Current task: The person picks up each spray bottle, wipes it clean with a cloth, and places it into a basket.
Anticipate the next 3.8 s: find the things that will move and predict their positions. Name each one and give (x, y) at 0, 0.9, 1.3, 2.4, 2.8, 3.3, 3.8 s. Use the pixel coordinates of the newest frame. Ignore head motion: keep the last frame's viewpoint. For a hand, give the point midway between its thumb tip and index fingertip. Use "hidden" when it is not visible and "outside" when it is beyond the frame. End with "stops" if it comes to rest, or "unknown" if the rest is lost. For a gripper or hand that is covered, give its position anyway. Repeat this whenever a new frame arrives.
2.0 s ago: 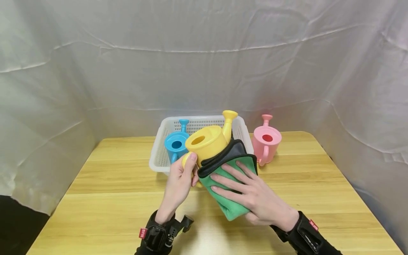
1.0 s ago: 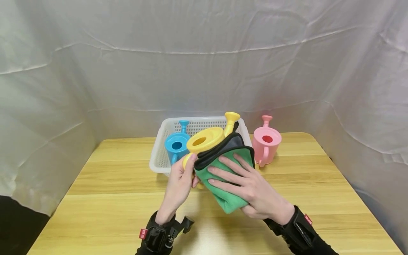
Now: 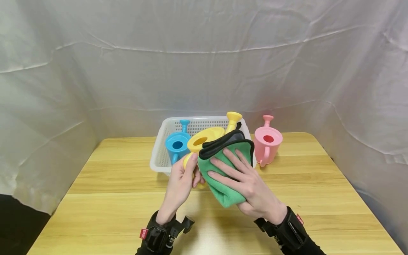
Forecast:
yellow watering can: (210, 143) (208, 151) (210, 152) (212, 155) (210, 154) (213, 152) (209, 148)
green cloth with black trim: (226, 167) (230, 173) (234, 183) (234, 178) (232, 162) (233, 183) (229, 184)
right hand: (225, 184) (229, 189) (232, 196) (232, 188) (230, 170) (229, 198) (224, 198)

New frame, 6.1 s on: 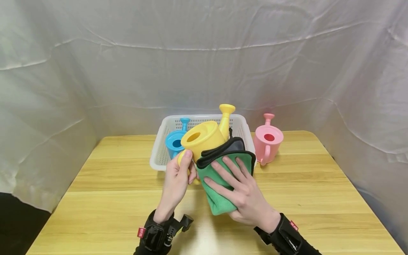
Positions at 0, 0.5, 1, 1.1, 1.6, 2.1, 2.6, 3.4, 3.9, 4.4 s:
yellow watering can: (207, 144) (207, 138) (209, 149) (209, 150) (210, 152) (209, 151) (211, 146) stops
green cloth with black trim: (226, 175) (224, 165) (233, 180) (235, 177) (233, 155) (236, 177) (228, 175) (225, 175) (228, 180) (225, 174)
right hand: (219, 189) (218, 180) (227, 191) (230, 185) (232, 160) (235, 182) (220, 189) (220, 193) (224, 195) (220, 190)

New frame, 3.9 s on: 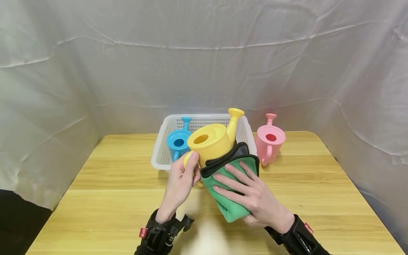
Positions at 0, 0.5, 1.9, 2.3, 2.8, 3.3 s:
green cloth with black trim: (230, 181) (227, 174) (245, 165) (247, 159) (250, 162) (253, 165)
left hand: (199, 163) (198, 161) (205, 165) (209, 165) (213, 169) (205, 175)
right hand: (226, 195) (222, 190) (241, 164) (249, 151) (258, 149) (263, 154)

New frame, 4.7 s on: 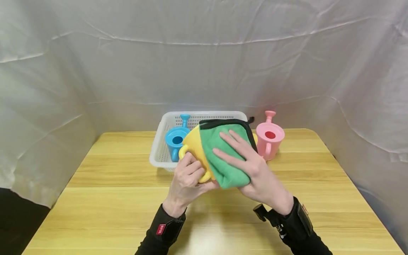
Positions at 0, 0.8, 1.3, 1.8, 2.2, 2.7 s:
yellow watering can: (201, 149) (197, 146) (195, 151) (202, 141) (201, 141) (205, 161)
green cloth with black trim: (227, 151) (221, 158) (221, 155) (225, 166) (224, 164) (217, 144)
left hand: (212, 176) (217, 176) (219, 180) (218, 180) (220, 181) (212, 180)
right hand: (224, 161) (224, 169) (225, 166) (230, 177) (230, 175) (219, 152)

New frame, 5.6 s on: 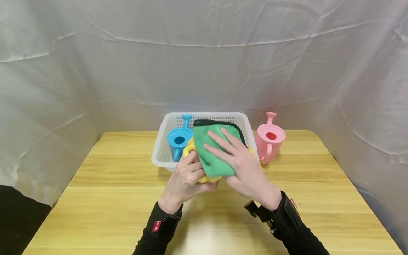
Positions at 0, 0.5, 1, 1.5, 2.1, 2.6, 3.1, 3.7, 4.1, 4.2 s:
yellow watering can: (200, 159) (206, 161) (202, 154) (202, 149) (198, 147) (196, 146) (200, 149) (197, 148) (206, 155) (202, 158)
green cloth with black trim: (218, 147) (219, 140) (224, 151) (229, 155) (225, 161) (223, 162) (226, 158) (223, 158) (222, 139) (219, 142)
left hand: (213, 176) (213, 177) (210, 178) (204, 176) (208, 176) (207, 174) (206, 176) (209, 176) (207, 177) (211, 175)
right hand: (219, 156) (219, 150) (226, 164) (231, 167) (228, 171) (227, 174) (228, 170) (225, 169) (222, 148) (219, 153)

